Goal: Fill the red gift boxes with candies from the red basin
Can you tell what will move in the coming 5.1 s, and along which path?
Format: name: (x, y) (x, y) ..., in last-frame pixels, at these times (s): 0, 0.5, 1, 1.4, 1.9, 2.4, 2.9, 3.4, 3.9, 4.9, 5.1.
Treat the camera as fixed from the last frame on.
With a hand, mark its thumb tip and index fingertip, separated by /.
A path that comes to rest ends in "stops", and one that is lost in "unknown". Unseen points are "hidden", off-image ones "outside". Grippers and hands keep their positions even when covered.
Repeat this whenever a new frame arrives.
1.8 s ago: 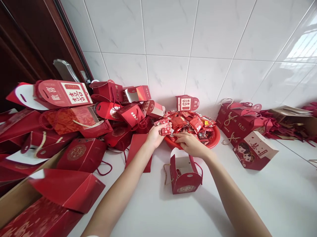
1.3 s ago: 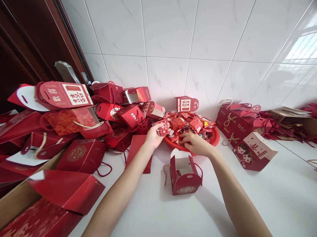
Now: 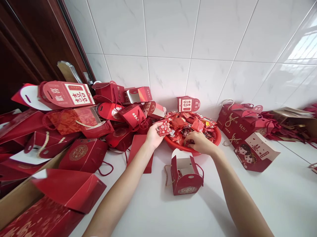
dark red gift box with round gold emblem: (186, 177) (186, 177) (186, 177) (186, 177) (186, 177) (193, 179) (194, 178) (194, 179) (194, 179) (193, 186) (196, 186)
bunch of red and white candy packets: (163, 128) (169, 132) (171, 128) (172, 131) (178, 136) (188, 154) (188, 169) (188, 160) (188, 176) hidden hidden
small red candy with round white label: (189, 142) (190, 127) (187, 130) (185, 150) (185, 169) hidden hidden hidden hidden hidden hidden
left hand: (163, 123)/(166, 121) (172, 126)/(174, 125) (186, 131)/(182, 126) (179, 124)/(178, 122) (182, 131)/(183, 124) (198, 156)/(196, 147) (199, 151)/(196, 156) (197, 138)/(197, 160) (184, 170)/(181, 162) (184, 182)/(181, 172) (190, 181)/(190, 171)
right hand: (190, 144)/(183, 146) (194, 129)/(195, 129) (187, 137)/(182, 121) (186, 148)/(183, 142) (190, 167)/(190, 169) (210, 167)/(199, 162) (204, 165)/(199, 162) (192, 148)/(194, 151) (198, 158)/(190, 156) (202, 194)/(191, 173) (202, 183)/(196, 170)

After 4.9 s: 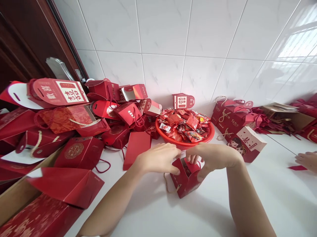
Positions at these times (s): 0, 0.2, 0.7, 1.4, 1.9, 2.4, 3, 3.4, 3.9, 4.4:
dark red gift box with round gold emblem: (188, 177) (190, 176) (180, 167) (183, 170) (182, 171) (181, 172) (181, 173) (183, 174) (185, 175) (183, 165)
left hand: (179, 173)/(177, 164) (185, 172)/(185, 163) (173, 161)/(168, 160) (182, 160)/(179, 165) (182, 171)/(177, 166) (179, 174)/(178, 166) (175, 174)/(178, 165) (177, 175)/(181, 165) (175, 169)/(185, 154) (186, 138)/(187, 127)
right hand: (196, 183)/(186, 165) (196, 174)/(191, 163) (196, 169)/(193, 175) (190, 165)/(189, 157) (186, 172)/(183, 159) (185, 169)/(184, 159) (193, 165)/(182, 151) (190, 157)/(187, 152) (188, 165)/(180, 163) (187, 144)/(187, 139)

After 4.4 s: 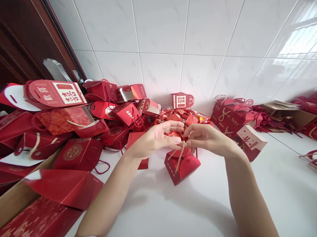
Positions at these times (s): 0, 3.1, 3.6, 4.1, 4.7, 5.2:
dark red gift box with round gold emblem: (182, 165) (265, 132) stops
red gift box with cream double-happiness panel: (149, 108) (149, 108) (149, 108) (150, 108) (175, 128) (180, 168)
left hand: (184, 139)/(186, 127) (155, 120)/(152, 115) (146, 133)/(143, 131) (151, 111)/(150, 107) (161, 114)/(165, 104) (169, 161)/(185, 146)

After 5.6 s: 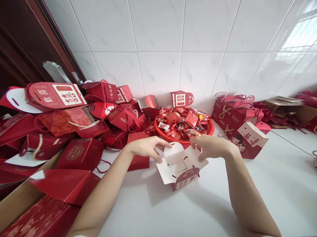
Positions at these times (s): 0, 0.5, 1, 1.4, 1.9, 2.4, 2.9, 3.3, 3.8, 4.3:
red and yellow candy packet: hidden hidden hidden hidden (181, 118) (196, 108) (197, 107) (200, 107) (199, 109) (191, 113)
left hand: (161, 164)/(174, 150) (165, 161)/(172, 148) (170, 127)/(171, 123) (171, 117)/(172, 114) (179, 120)/(180, 117) (161, 113)/(161, 106) (172, 125)/(176, 116) (163, 123)/(167, 112) (163, 120)/(166, 118) (179, 121)/(185, 113)
right hand: (202, 159)/(194, 150) (198, 151)/(197, 148) (197, 127)/(198, 130) (193, 125)/(192, 127) (181, 122)/(182, 118) (193, 114)/(195, 112) (196, 113)/(197, 112) (197, 113)/(200, 111) (196, 115)/(201, 114) (188, 115)/(188, 113)

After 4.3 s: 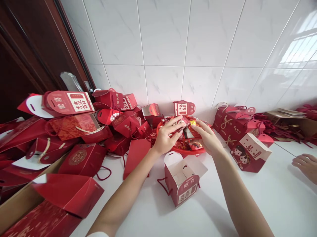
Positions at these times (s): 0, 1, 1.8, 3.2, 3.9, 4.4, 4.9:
red gift box with cream double-happiness panel: (182, 181) (182, 181) (182, 181) (182, 181) (183, 186) (182, 184) (180, 189)
red and yellow candy packet: (193, 123) (193, 126) (205, 122) (204, 125) (187, 150) (179, 185) (179, 185)
dark red candy packet with white emblem: (180, 124) (183, 129) (195, 126) (193, 132) (180, 185) hidden hidden
small red candy packet with pale round label: hidden hidden (166, 136) (183, 156) hidden hidden hidden
left hand: (182, 130)/(187, 123) (185, 130)/(182, 124) (166, 133)/(166, 133) (179, 156)/(184, 147) (167, 175)/(168, 166) (166, 176)/(170, 166) (169, 186)/(165, 172)
right hand: (190, 125)/(190, 123) (184, 131)/(189, 121) (194, 128)/(200, 117) (195, 134)/(197, 120) (186, 155)/(182, 148) (186, 165)/(181, 161) (195, 179)/(197, 168)

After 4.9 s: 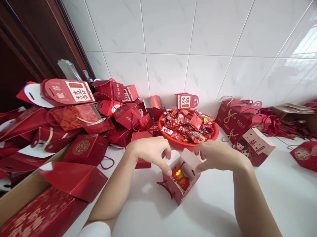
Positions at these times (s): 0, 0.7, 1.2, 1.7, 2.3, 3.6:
red gift box with cream double-happiness panel: (181, 179) (178, 183) (177, 173) (177, 172) (176, 172) (177, 167)
left hand: (171, 176)/(166, 163) (167, 160)/(168, 158) (171, 159)/(175, 155) (178, 173)/(172, 165) (177, 172)/(168, 160) (185, 145)/(184, 135)
right hand: (196, 170)/(198, 160) (183, 194)/(191, 183) (184, 170)/(193, 171) (182, 172)/(190, 165) (191, 178)/(194, 172) (186, 151)/(187, 153)

